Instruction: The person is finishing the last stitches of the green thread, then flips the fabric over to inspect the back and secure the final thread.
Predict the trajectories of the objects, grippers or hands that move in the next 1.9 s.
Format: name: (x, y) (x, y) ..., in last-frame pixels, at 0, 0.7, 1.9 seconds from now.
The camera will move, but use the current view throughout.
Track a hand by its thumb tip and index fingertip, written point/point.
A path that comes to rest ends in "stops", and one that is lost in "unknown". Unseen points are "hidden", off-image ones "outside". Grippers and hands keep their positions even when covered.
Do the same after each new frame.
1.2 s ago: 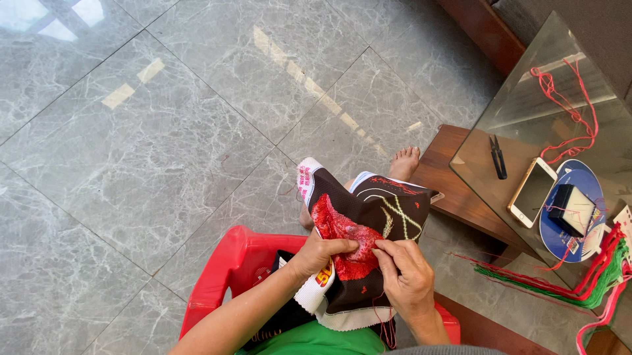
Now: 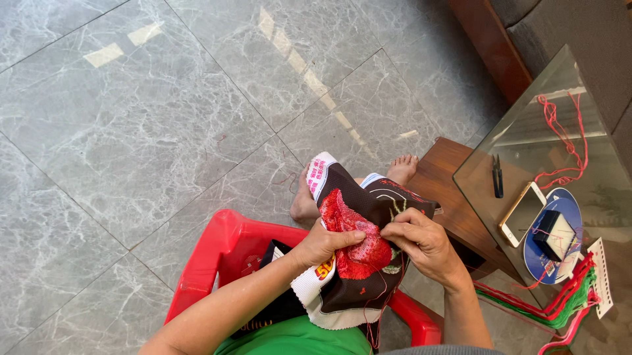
right hand: (387, 232)/(379, 234) (400, 233)/(388, 231) (400, 232)/(386, 232)

